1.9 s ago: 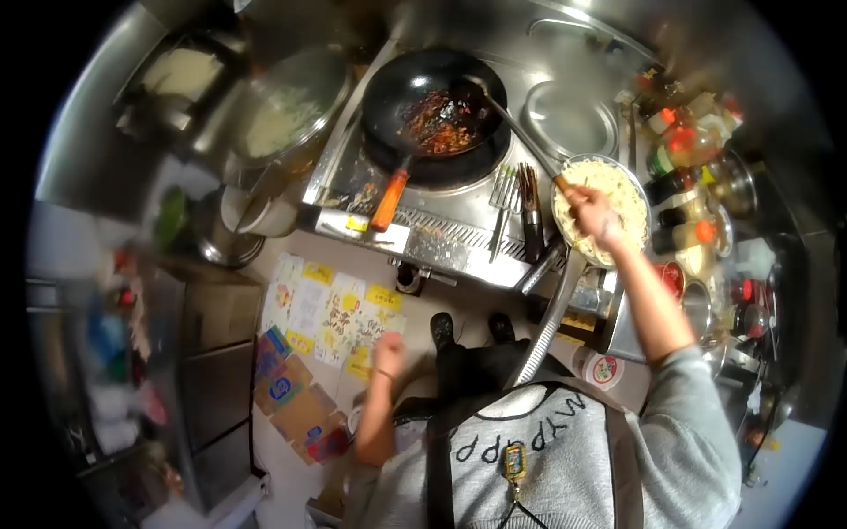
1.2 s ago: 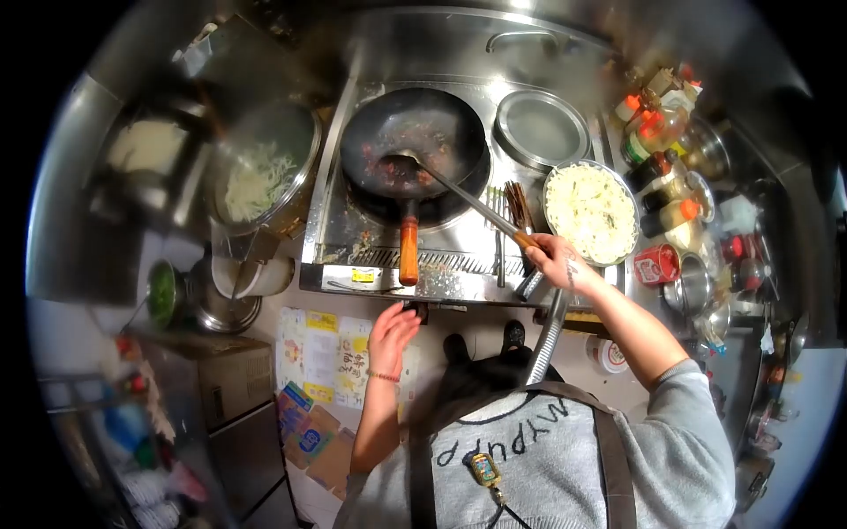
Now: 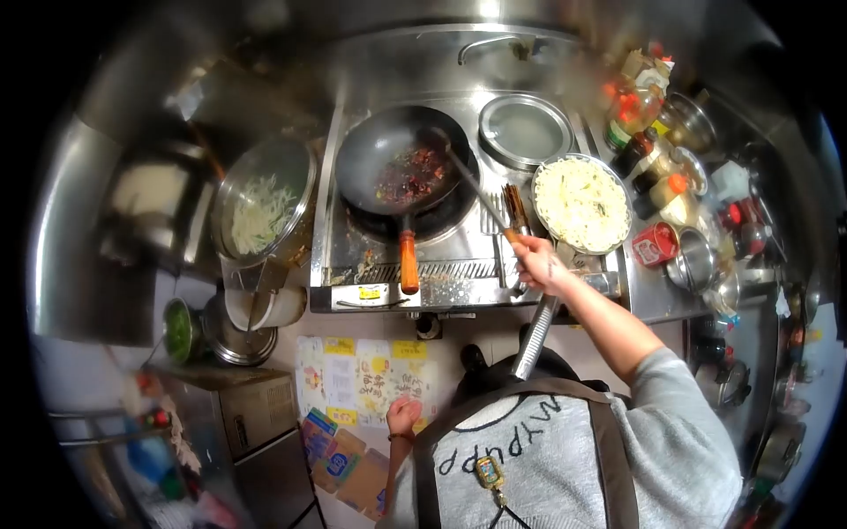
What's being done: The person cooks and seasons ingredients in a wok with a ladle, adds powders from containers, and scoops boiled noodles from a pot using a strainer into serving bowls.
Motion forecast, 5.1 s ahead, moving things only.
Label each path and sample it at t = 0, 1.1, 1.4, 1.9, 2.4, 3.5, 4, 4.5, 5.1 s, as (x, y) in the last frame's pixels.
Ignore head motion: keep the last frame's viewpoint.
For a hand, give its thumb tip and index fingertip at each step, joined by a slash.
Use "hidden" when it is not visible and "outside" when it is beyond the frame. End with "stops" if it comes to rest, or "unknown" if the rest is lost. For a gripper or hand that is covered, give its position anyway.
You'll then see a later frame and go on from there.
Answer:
long steel ladle with wooden handle: (474, 185) (467, 161) (531, 180) (711, 185) (696, 222) (690, 233) (696, 234) (697, 232) (708, 226)
small metal spoon: hidden hidden hidden (718, 229) (733, 224) (719, 206) (705, 189) (703, 190) (713, 182)
left hand: (411, 403)/(407, 395) (406, 366)/(404, 357) (567, 252)/(559, 235) (719, 268)/(713, 257) (695, 283)/(691, 271) (689, 288)/(687, 278) (700, 289)/(696, 280) (701, 288)/(698, 280) (714, 277)/(710, 270)
right hand: (514, 245)/(511, 243) (513, 199)/(512, 192) (570, 269)/(549, 273) (705, 231)/(703, 227) (736, 233)/(735, 227) (730, 217)/(725, 215) (710, 197)/(708, 197) (710, 198)/(708, 194) (723, 192)/(720, 185)

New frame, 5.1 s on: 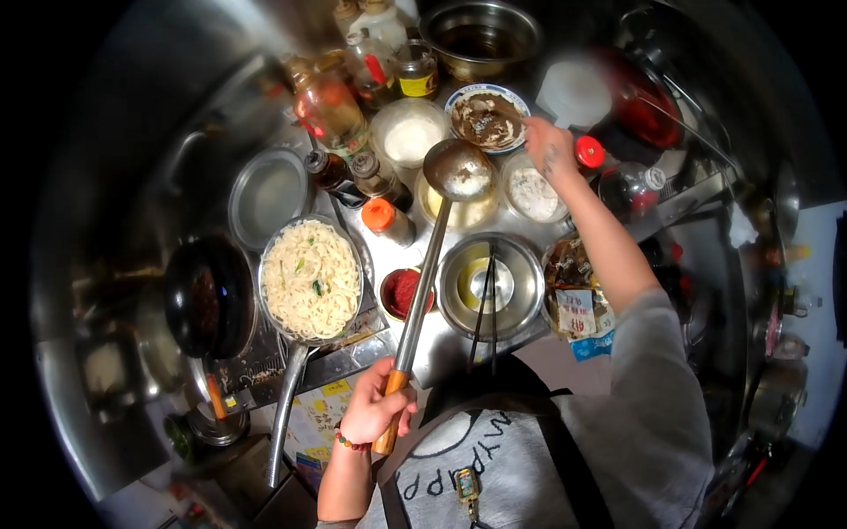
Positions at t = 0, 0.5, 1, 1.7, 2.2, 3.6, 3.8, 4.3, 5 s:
long steel ladle with wooden handle: (427, 275) (428, 275) (424, 273) (410, 274) (406, 273) (400, 282) (405, 284) (355, 371) (195, 386)
small metal spoon: (503, 123) (501, 137) (503, 153) (443, 124) (438, 125) (446, 132) (433, 144) (512, 212) hidden
left hand: (412, 397)/(412, 379) (410, 406)/(411, 386) (409, 400)/(411, 381) (402, 405)/(403, 387) (396, 403)/(397, 384) (392, 412)/(395, 395) (394, 414)/(396, 398) (320, 499)/(327, 477) (221, 458)/(219, 449)
right hand: (533, 129)/(524, 120) (527, 146)/(522, 143) (539, 148)/(531, 141) (470, 123)/(463, 124) (471, 122)/(464, 119) (494, 118)/(482, 118) (460, 127)/(450, 127) (534, 203)/(536, 180) (224, 415)/(233, 408)

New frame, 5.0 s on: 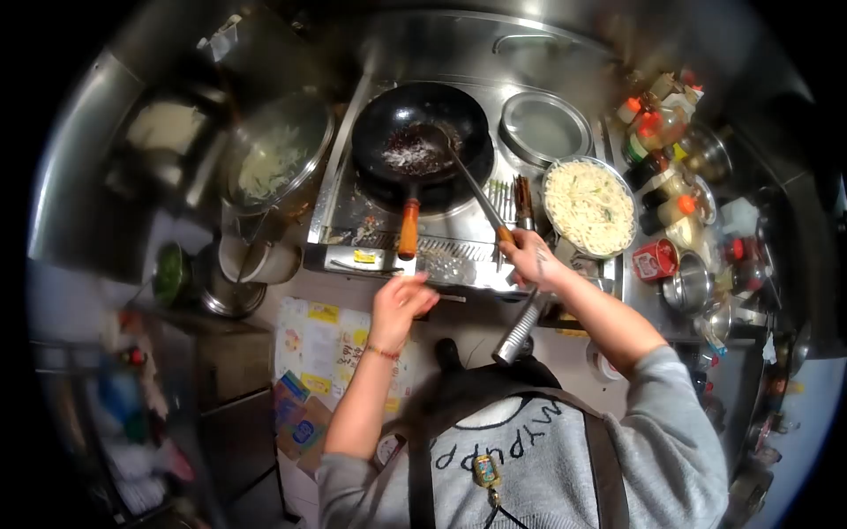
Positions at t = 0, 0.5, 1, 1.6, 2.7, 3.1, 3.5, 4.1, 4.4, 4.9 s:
long steel ladle with wooden handle: (474, 188) (449, 163) (434, 165) (428, 181) (403, 170) (443, 130) (457, 138) (526, 151) (516, 132) (501, 142)
left hand: (425, 292)/(424, 280) (356, 347)/(359, 342) (344, 320)/(349, 315) (273, 328)/(277, 324) (283, 300)/(286, 298) (294, 303)/(299, 302) (295, 308)/(299, 307) (299, 316)/(304, 313) (315, 317)/(320, 316) (305, 307)/(309, 305)
right hand: (503, 241)/(502, 244) (479, 204)/(477, 207) (476, 217)/(477, 210) (464, 240)/(470, 230) (441, 233)/(450, 225) (482, 190)/(487, 185) (484, 184)/(481, 193) (537, 184)/(527, 184) (557, 180)/(534, 180) (525, 220)/(534, 217)

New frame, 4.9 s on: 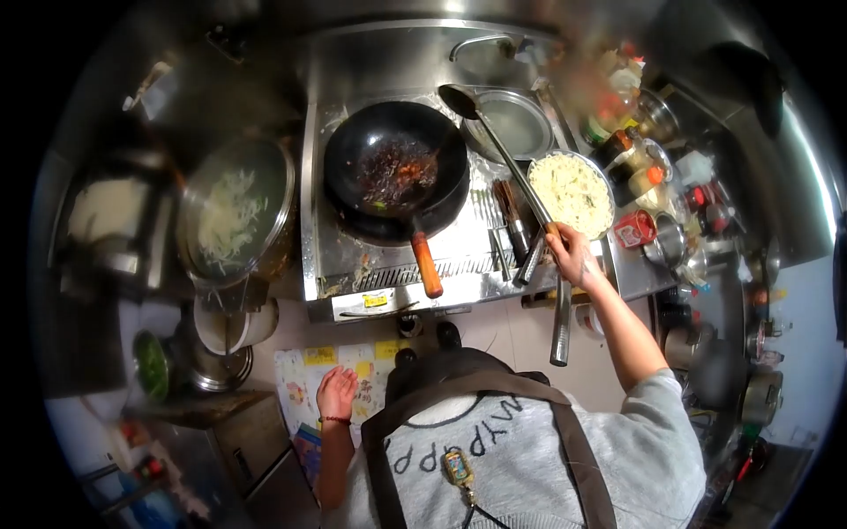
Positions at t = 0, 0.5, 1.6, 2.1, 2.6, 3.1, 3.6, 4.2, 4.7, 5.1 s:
long steel ladle with wooden handle: (508, 164) (533, 162) (452, 215) (467, 211) (498, 194) (549, 181) (697, 359) (639, 313) (628, 305) (623, 310)
left hand: (337, 372)/(338, 368) (340, 391)/(342, 387) (340, 404)/(341, 398) (333, 401)/(335, 396) (361, 406)/(363, 402) (401, 364)/(402, 361) (484, 343)/(481, 344) (618, 341)/(610, 343) (596, 289)/(593, 291) (598, 282)/(591, 273)
right hand: (549, 237)/(552, 230) (565, 204)/(547, 205) (510, 259)/(510, 254) (526, 254)/(525, 246) (529, 217)/(526, 207) (593, 241)/(568, 241) (679, 399)/(672, 389) (632, 328)/(627, 330) (622, 326)/(623, 327) (618, 332)/(616, 335)

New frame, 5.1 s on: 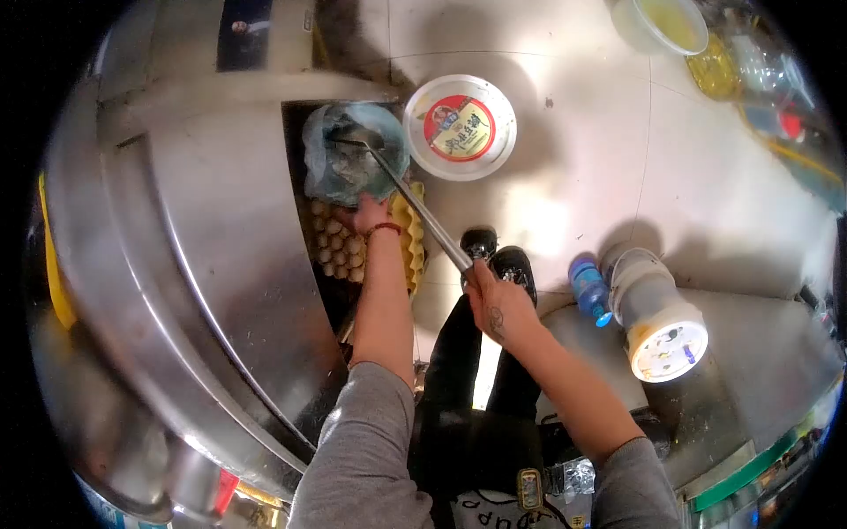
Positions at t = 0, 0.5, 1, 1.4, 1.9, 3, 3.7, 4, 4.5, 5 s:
long steel ladle with wooden handle: (417, 205) (427, 202) (416, 235) (438, 219) (436, 226) (443, 230) (484, 240) (482, 237) (451, 251) (462, 264)
green plastic bowl: (359, 153) (358, 155) (349, 158) (368, 159) (378, 163) (380, 154) (359, 162) (364, 165) (358, 166) (365, 170)
clear plastic bag of white powder: (349, 155) (345, 158) (332, 158) (354, 158) (372, 159) (378, 151) (381, 147) (384, 151) (368, 158) (377, 165)
left hand: (361, 191)/(343, 199) (359, 200)/(337, 201) (343, 202)/(318, 198) (357, 200)/(332, 198) (372, 200)/(350, 193) (346, 190)/(323, 189) (346, 191)/(325, 202) (352, 189)/(335, 199) (370, 181)/(360, 186) (389, 181)/(382, 188)
right hand: (471, 289)/(482, 278) (501, 292)/(507, 268) (478, 317)/(472, 314) (504, 316)/(508, 283) (494, 308)/(492, 298) (514, 306)/(493, 308) (561, 346)/(534, 343) (550, 345)/(530, 341) (505, 343)/(488, 342) (506, 345)/(494, 345)

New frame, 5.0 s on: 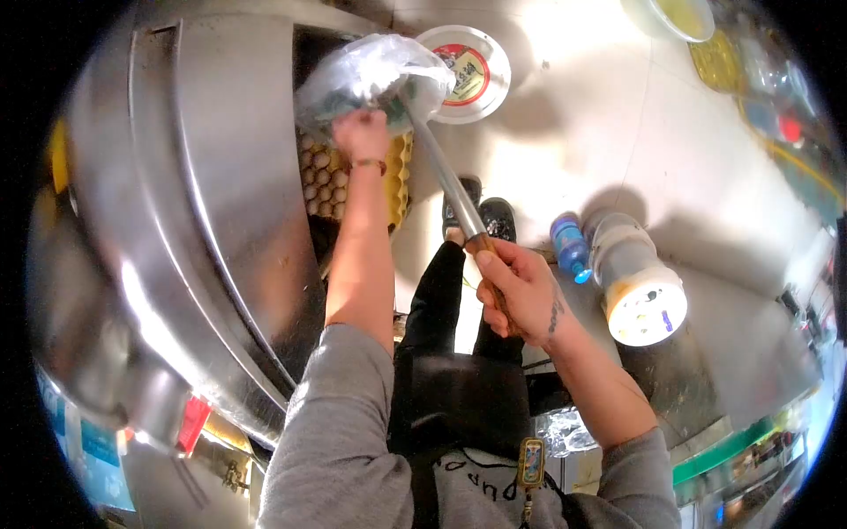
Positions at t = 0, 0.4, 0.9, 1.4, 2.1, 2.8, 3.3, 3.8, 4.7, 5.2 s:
long steel ladle with wooden handle: (443, 172) (466, 185) (488, 236) (421, 150) (427, 166) (530, 213) hidden hidden hidden hidden
green plastic bowl: (357, 101) (367, 84) (363, 76) (365, 92) (386, 87) (358, 92) hidden hidden hidden hidden
left hand: (379, 112)/(372, 119) (356, 109)/(347, 117) (330, 121)/(326, 110) (355, 121)/(339, 102) (353, 123)/(343, 96) (342, 129)/(329, 124) (755, 386)/(728, 393) unknown
right hand: (482, 254)/(470, 258) (504, 286)/(490, 287) (586, 350)/(552, 350) (458, 235)/(467, 231) (481, 229)/(462, 236) (608, 374)/(577, 359) outside unknown

